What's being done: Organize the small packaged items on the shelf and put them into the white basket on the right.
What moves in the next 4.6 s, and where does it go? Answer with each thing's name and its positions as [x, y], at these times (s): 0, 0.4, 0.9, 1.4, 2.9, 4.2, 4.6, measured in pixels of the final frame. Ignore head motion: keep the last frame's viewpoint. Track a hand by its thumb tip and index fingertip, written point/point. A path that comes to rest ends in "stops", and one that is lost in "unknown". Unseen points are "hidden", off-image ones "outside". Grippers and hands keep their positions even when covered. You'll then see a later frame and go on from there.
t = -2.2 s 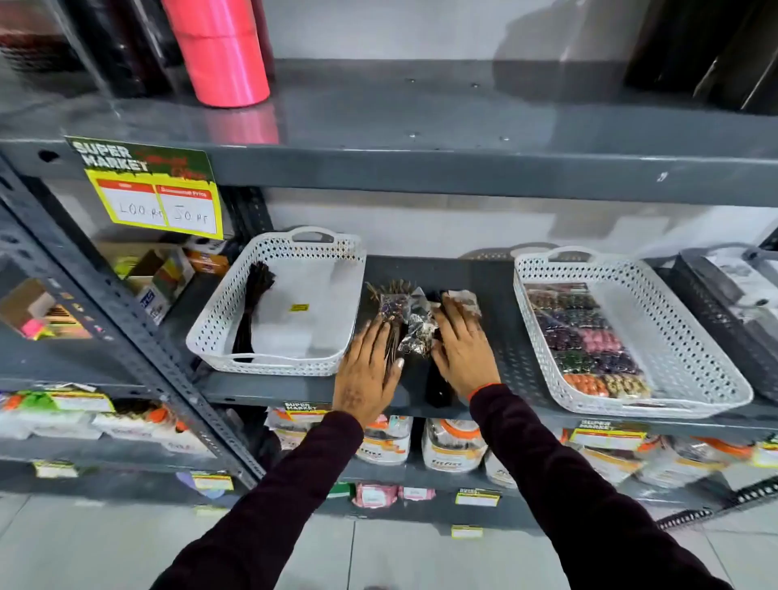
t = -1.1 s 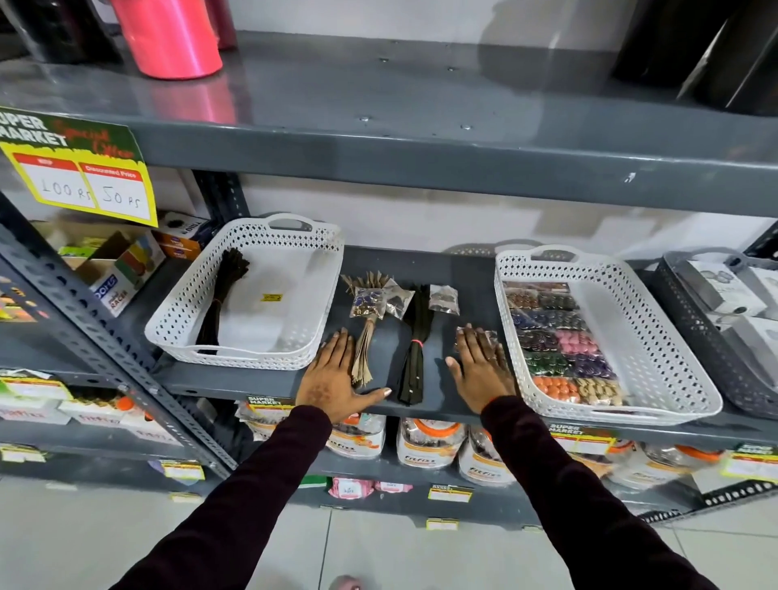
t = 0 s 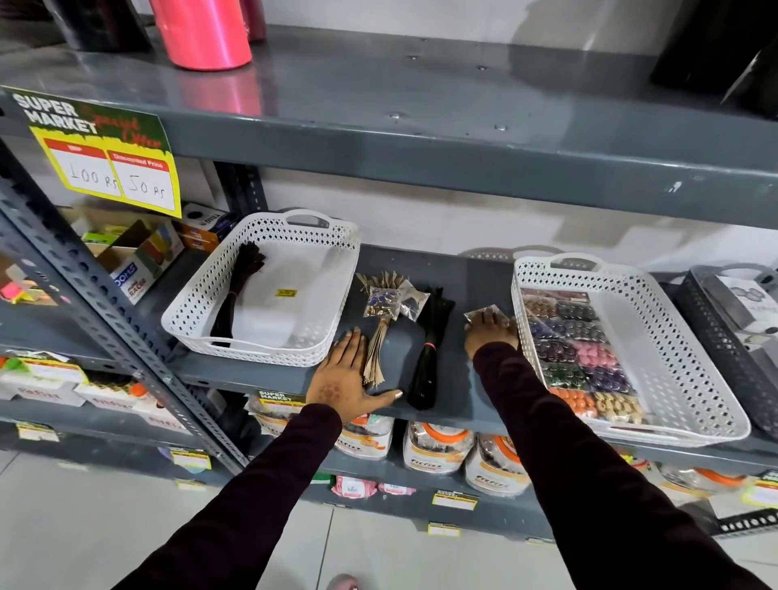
dark green zipper bundle: [429, 348] [429, 348] [429, 348] [429, 348] [390, 331] stops
clear packet of silvery trinkets: [412, 300] [407, 297] [479, 318] [477, 328] stops
left hand: [398, 390]/[358, 335] [399, 391]/[358, 333] [398, 391]/[359, 333] [400, 391]/[360, 332] [384, 396]/[344, 345] [466, 389]/[435, 340] [464, 387]/[433, 343]
right hand: [473, 323]/[482, 306] [416, 321]/[406, 292] [495, 309]/[498, 301] [411, 311]/[402, 283] [384, 348]/[385, 322] [576, 374]/[569, 374] [544, 348]/[538, 345]

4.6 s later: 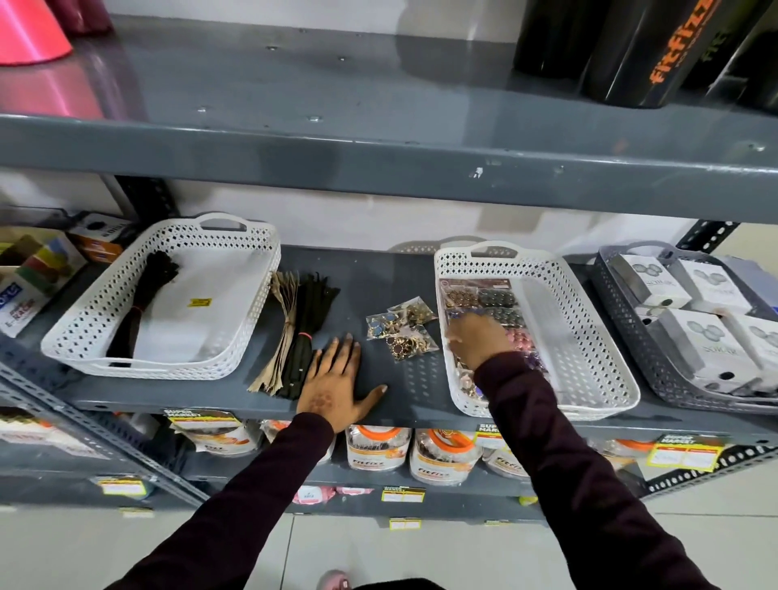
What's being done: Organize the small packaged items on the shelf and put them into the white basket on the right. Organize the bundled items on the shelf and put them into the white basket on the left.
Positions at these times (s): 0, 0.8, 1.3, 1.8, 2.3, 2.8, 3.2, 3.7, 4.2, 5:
dark green zipper bundle: [305, 335] [305, 335] [305, 335] [305, 335] [305, 335] [305, 335] [305, 335] [305, 335] [305, 335] [221, 259]
clear packet of silvery trinkets: [384, 325] [518, 363] [514, 377] [523, 389] stops
clear packet of metal rings: [411, 344] [411, 344] [411, 344] [401, 336] [468, 355] [477, 358] stops
clear packet of gold trinkets: [415, 313] [415, 313] [415, 313] [415, 313] [415, 313] [416, 308] [398, 309] [510, 357] [515, 359] [515, 359]
left hand: [382, 384]/[353, 342] [381, 386]/[353, 341] [382, 385]/[353, 342] [382, 383]/[353, 340] [382, 384]/[354, 342] [382, 385]/[354, 342] [382, 386]/[353, 341] [388, 386]/[356, 341] [326, 357]/[302, 315] [141, 340]/[139, 332]
right hand: [454, 338]/[452, 335] [532, 355]/[514, 354] [516, 352]/[509, 352] [409, 333]/[406, 336] [484, 355]/[474, 353] [403, 315]/[399, 305] [411, 316]/[409, 318] [531, 349]/[526, 356] [352, 317]/[359, 319] [233, 237]/[257, 238]

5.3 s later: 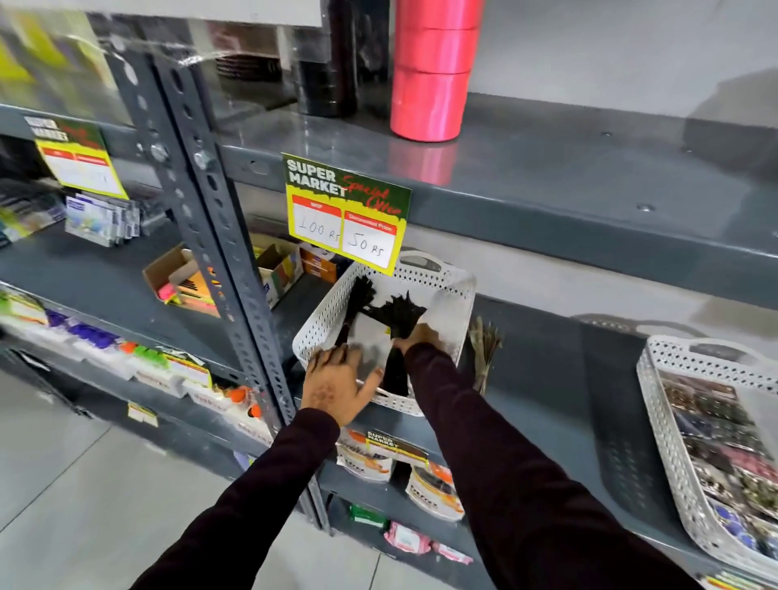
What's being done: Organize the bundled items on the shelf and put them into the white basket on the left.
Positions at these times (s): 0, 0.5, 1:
beige zipper bundle: [483, 362] [478, 383] [465, 328]
right hand: [396, 336]/[412, 333] [468, 375]/[494, 361] [459, 308]/[473, 297]

